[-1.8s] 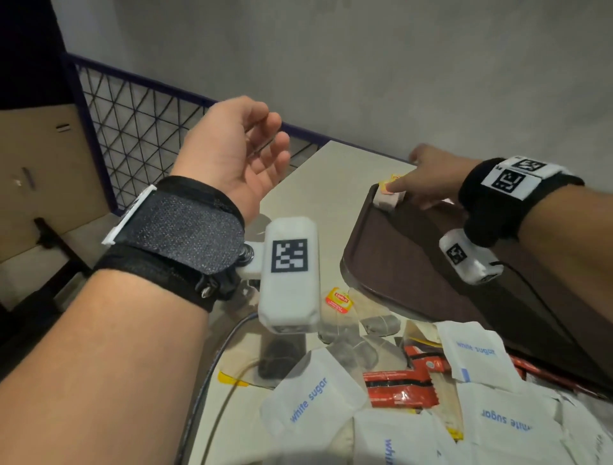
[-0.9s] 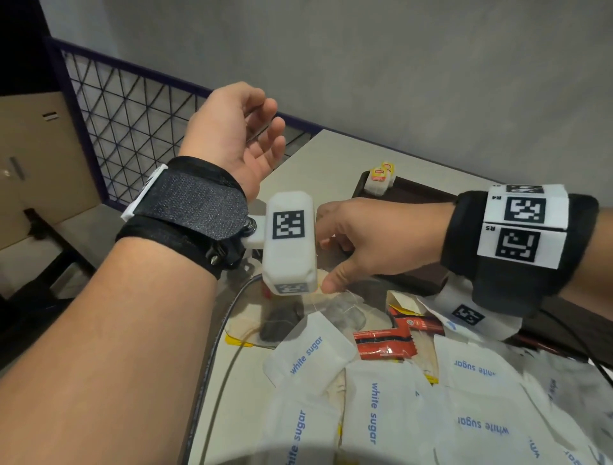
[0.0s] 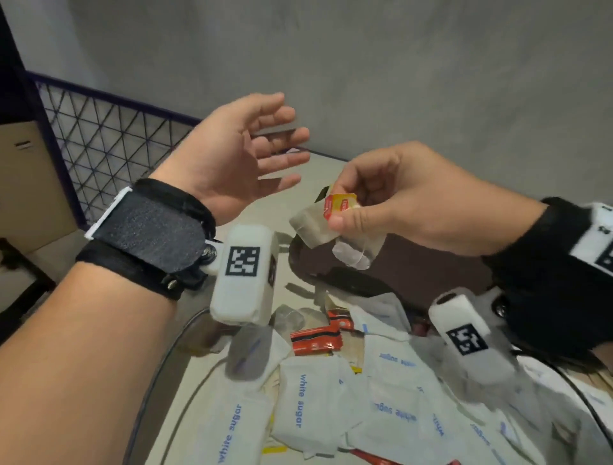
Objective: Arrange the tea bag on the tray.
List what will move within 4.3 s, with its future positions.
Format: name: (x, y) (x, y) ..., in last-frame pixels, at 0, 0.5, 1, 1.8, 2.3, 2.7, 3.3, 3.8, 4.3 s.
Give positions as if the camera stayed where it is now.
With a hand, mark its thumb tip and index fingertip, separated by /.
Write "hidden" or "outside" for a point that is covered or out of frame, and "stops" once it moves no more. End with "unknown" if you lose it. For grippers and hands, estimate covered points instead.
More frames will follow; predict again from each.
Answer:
tea bag with yellow-red tag: (337, 227) (507, 304) (528, 298) (522, 269) (523, 267) (532, 267) (532, 266) (525, 278) (530, 272)
left hand: (281, 98)/(294, 115) (511, 265)/(507, 273) (509, 260)/(503, 250) (489, 243)/(481, 241) (512, 269)/(505, 241) (515, 275)/(512, 239) (494, 265)/(506, 235) (469, 213)/(488, 233) (487, 206)/(515, 243)
right hand: (329, 230)/(333, 217) (489, 291)/(491, 275) (515, 280)/(495, 276) (525, 270)/(525, 247) (533, 260)/(528, 244) (542, 255)/(522, 252) (552, 261)/(545, 240) (552, 286)/(551, 270) (541, 266)/(542, 262)

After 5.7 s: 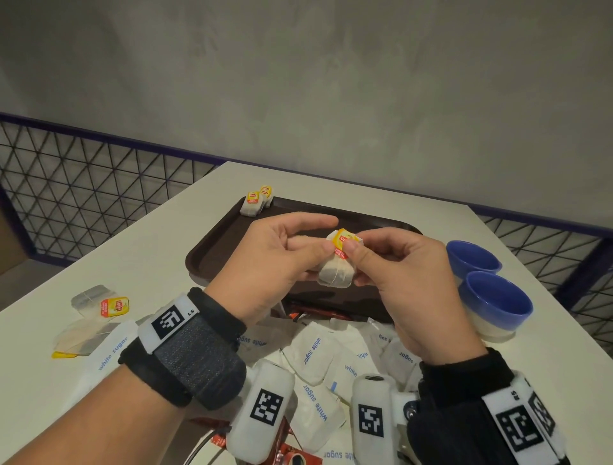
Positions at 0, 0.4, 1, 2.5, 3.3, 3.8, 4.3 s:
tea bag with yellow-red tag: (338, 261) (332, 257) (267, 205) (242, 211) stops
left hand: (331, 246)/(338, 219) (326, 241)/(327, 216) (123, 150)/(118, 138) (99, 165)/(100, 153) (104, 169)/(105, 157) (105, 169)/(104, 157) (96, 149)/(99, 136)
right hand: (349, 242)/(347, 236) (342, 236)/(341, 242) (258, 196)/(266, 194) (245, 218)/(245, 215) (268, 199)/(267, 193) (257, 200)/(256, 195) (256, 200)/(260, 202)

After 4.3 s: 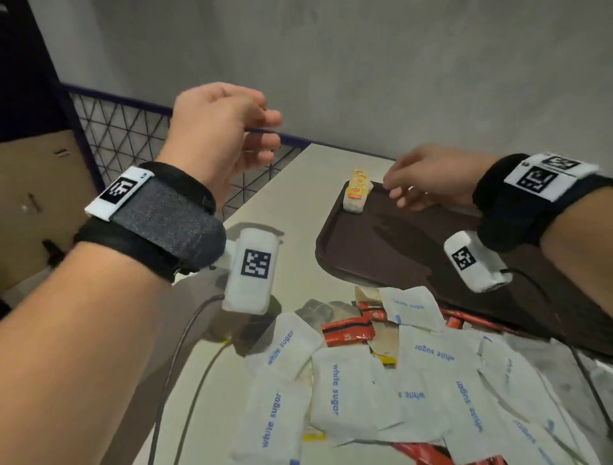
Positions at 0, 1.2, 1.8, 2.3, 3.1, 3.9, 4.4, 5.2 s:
tea bag with yellow-red tag: hidden (251, 285) (515, 268) (571, 263) (577, 262) (564, 261) (559, 269) (571, 293)
tea bag with yellow-red tag: hidden (223, 298) (499, 215) (529, 230) (548, 263) (555, 266) (551, 273) (560, 288)
left hand: (256, 118)/(264, 102) (222, 296)/(213, 294) (501, 231)/(479, 221) (539, 213)/(522, 217) (563, 260)/(551, 226) (555, 255)/(563, 231) (552, 250)/(566, 242) (585, 258)/(582, 264)
right hand: (388, 185)/(387, 187) (247, 273)/(253, 294) (548, 272)/(509, 257) (595, 259)/(571, 258) (610, 259)/(606, 245) outside outside outside

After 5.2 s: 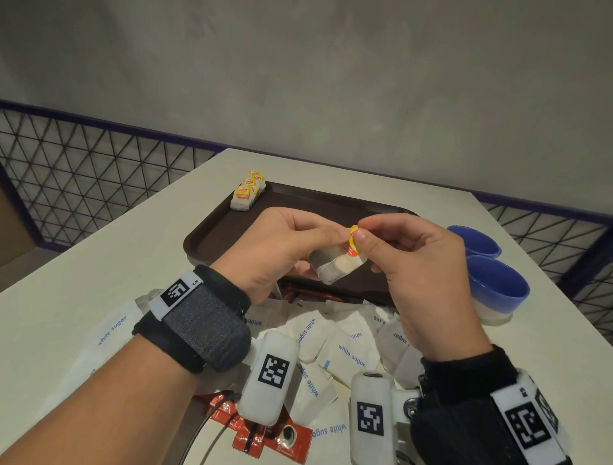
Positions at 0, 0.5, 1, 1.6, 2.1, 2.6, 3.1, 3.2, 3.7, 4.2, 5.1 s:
tea bag with yellow-red tag: (342, 260) (343, 245) (360, 255) (351, 253) (352, 250) (351, 265) (352, 256) (352, 255) (351, 248) (350, 244) (338, 257)
tea bag with yellow-red tag: (324, 256) (327, 248) (332, 233) (332, 240) (330, 243) (335, 262) (338, 252) (339, 250) (343, 246) (346, 244) (334, 256)
left hand: (343, 232)/(349, 237) (336, 225)/(343, 224) (326, 225)/(338, 217) (335, 226)/(349, 212) (338, 225)/(341, 206) (338, 246)/(345, 224) (335, 235)/(341, 230) (339, 235)/(345, 231) (345, 229)/(352, 226) (343, 227)/(351, 220) (341, 236)/(343, 230)
right hand: (359, 232)/(361, 220) (359, 228)/(360, 222) (368, 240)/(367, 238) (365, 231)/(360, 226) (365, 231)/(364, 212) (352, 242)/(349, 238) (362, 234)/(359, 227) (364, 231)/(361, 223) (364, 227)/(371, 212) (363, 220)/(353, 224) (352, 230)/(344, 233)

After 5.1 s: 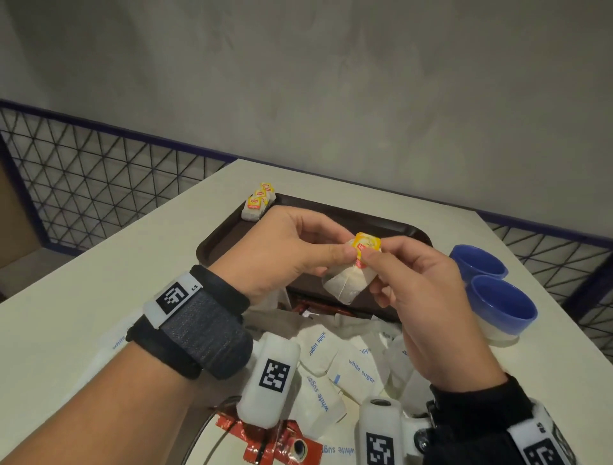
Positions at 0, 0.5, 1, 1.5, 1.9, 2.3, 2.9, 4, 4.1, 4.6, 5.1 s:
tea bag with yellow-red tag: (352, 271) (359, 257) (243, 214) (246, 215) (240, 212) (242, 212) stops
tea bag with yellow-red tag: (349, 270) (361, 255) (248, 212) stops
bunch of tea bags: hidden (181, 303) (181, 303) (181, 303) (181, 303) (181, 303) (168, 304) (197, 263) (217, 258) (276, 252) (325, 229)
tea bag with yellow-red tag: hidden hidden hidden hidden hidden hidden hidden hidden hidden (301, 286) (343, 264)
red Nescafe stick sachet: hidden (192, 316) (192, 316) (192, 316) (192, 316) (192, 316) (192, 316) (234, 284) (250, 291) (261, 343) (252, 350)
left hand: (354, 252)/(357, 245) (146, 142)/(150, 150) (136, 149)/(145, 157) (139, 150)/(142, 158) (139, 150)/(141, 158) (129, 147)/(130, 157) (110, 150)/(112, 160) (123, 142)/(128, 153) (130, 134)/(136, 147) (272, 156)/(277, 167) (274, 242)/(307, 198)
right hand: (366, 246)/(358, 249) (373, 248)/(363, 243) (250, 208)/(248, 206) (243, 215)/(255, 206) (242, 222)/(253, 190) (193, 223)/(201, 222) (154, 314)/(181, 302) (203, 262)/(211, 249) (224, 259)/(233, 246) (285, 250)/(295, 242) (326, 241)/(304, 231)

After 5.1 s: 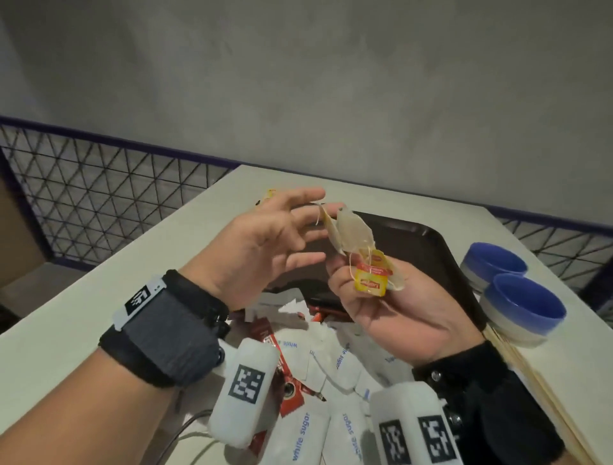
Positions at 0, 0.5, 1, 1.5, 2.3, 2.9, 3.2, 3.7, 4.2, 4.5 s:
bunch of tea bags: (351, 236) (320, 242) (300, 236) (296, 230) (299, 236) (298, 233) (247, 184) (192, 205) (195, 213) (198, 211)
tea bag with yellow-red tag: (372, 271) (360, 270) (337, 266) (340, 256) (332, 262) (331, 262) (332, 259) (272, 233) (247, 222) (254, 223)
left hand: (297, 252)/(324, 203) (349, 257)/(351, 249) (333, 240)/(337, 243) (321, 223)/(326, 231) (336, 234)/(300, 229) (336, 238)/(328, 238) (276, 179)/(273, 187) (218, 193)/(212, 196) (193, 175)/(198, 185) (202, 196)/(201, 194)
right hand: (355, 249)/(326, 238) (328, 250)/(301, 244) (350, 229)/(328, 254) (348, 240)/(335, 243) (345, 242)/(340, 227) (340, 248)/(333, 251) (341, 252)/(334, 255) (275, 229)/(277, 227) (254, 225)/(251, 219) (256, 219)/(254, 217)

